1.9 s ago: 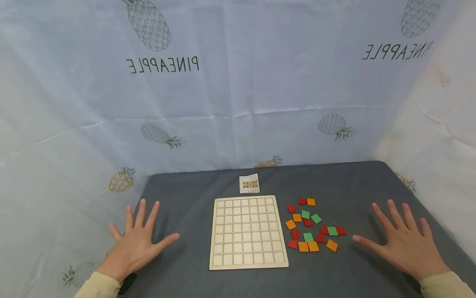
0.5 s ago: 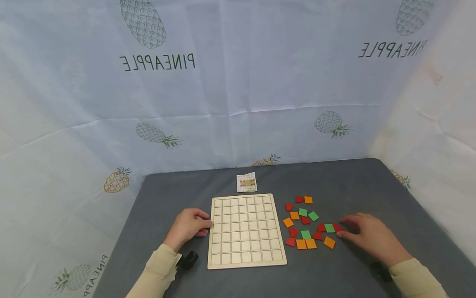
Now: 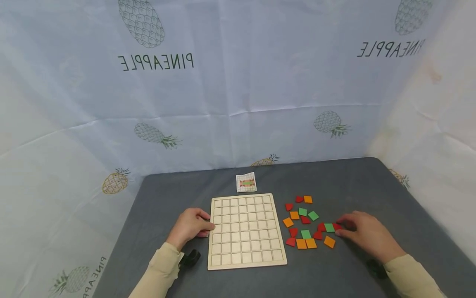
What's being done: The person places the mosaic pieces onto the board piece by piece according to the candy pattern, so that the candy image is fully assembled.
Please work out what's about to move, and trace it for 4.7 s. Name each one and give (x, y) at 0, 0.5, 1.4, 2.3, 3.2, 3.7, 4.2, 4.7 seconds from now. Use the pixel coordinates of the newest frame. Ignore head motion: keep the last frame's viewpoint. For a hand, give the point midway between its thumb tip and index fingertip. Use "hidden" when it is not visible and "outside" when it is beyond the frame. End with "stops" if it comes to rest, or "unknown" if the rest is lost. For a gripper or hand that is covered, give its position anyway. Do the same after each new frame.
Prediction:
red quarter-circle tile: (338, 227) (338, 225) (339, 217) (270, 214) stops
right hand: (339, 233) (340, 232) (339, 224) (271, 218) (271, 220) (271, 220) (290, 215) (331, 239)

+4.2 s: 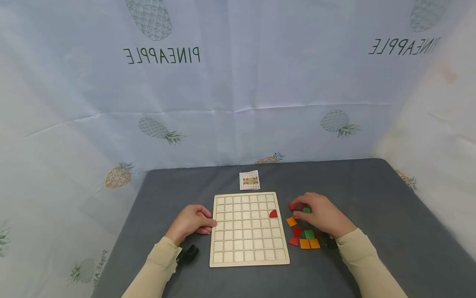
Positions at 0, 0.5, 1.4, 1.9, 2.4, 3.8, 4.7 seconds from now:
orange square tile: (333, 243) (333, 243) (333, 243) (305, 225) (277, 222) stops
right hand: (294, 214) (335, 239) (339, 250) (310, 233) (280, 227) stops

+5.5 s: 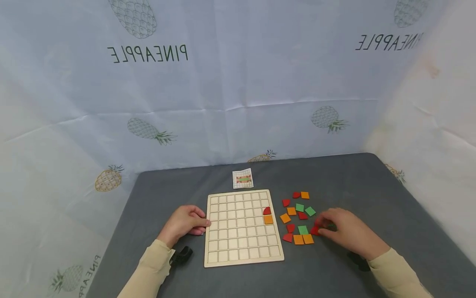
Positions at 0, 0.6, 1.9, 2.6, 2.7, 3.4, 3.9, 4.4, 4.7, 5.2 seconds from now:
red quarter-circle tile: (297, 195) (297, 195) (297, 196) (295, 195) (296, 195) (290, 203) (272, 227) stops
right hand: (319, 235) (326, 233) (298, 201) (295, 198) (297, 198) (292, 209) (275, 233) stops

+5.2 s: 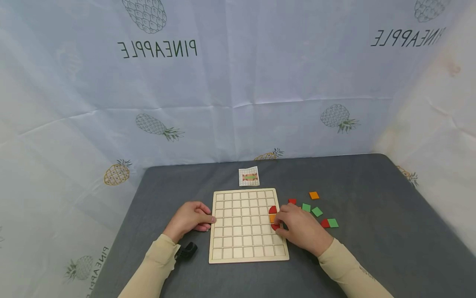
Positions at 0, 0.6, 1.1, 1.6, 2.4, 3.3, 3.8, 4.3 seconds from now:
red quarter-circle tile: (309, 216) (309, 216) (309, 216) (309, 216) (309, 216) (265, 210) stops
right hand: (278, 233) (298, 212) (313, 207) (311, 221) (309, 223) (266, 217) (264, 217) (270, 216)

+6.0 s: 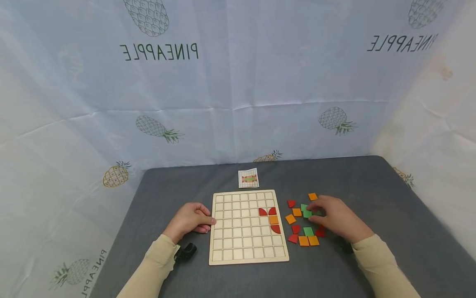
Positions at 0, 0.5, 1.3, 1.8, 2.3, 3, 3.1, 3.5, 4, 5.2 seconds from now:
green square tile: (308, 214) (268, 219) stops
red quarter-circle tile: (296, 228) (296, 228) (296, 228) (296, 228) (296, 228) (295, 229) (295, 228) (295, 229) (275, 226) (265, 229)
right hand: (309, 220) (270, 224) (265, 224) (269, 222) (303, 220) (297, 235) (297, 235) (297, 234) (275, 233) (266, 234)

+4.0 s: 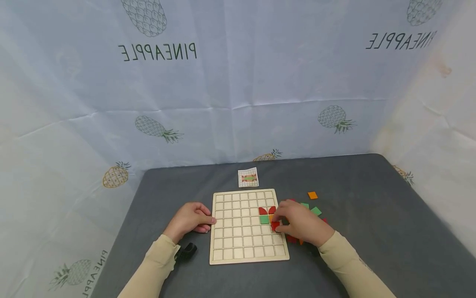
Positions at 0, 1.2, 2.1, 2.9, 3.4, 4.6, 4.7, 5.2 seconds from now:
red quarter-circle tile: (275, 225) (265, 229) stops
green square tile: (316, 211) (316, 211) (316, 211) (317, 211) (318, 211) (255, 218) stops
right hand: (275, 232) (266, 233) (279, 226) (320, 218) (320, 218) (256, 224) stops

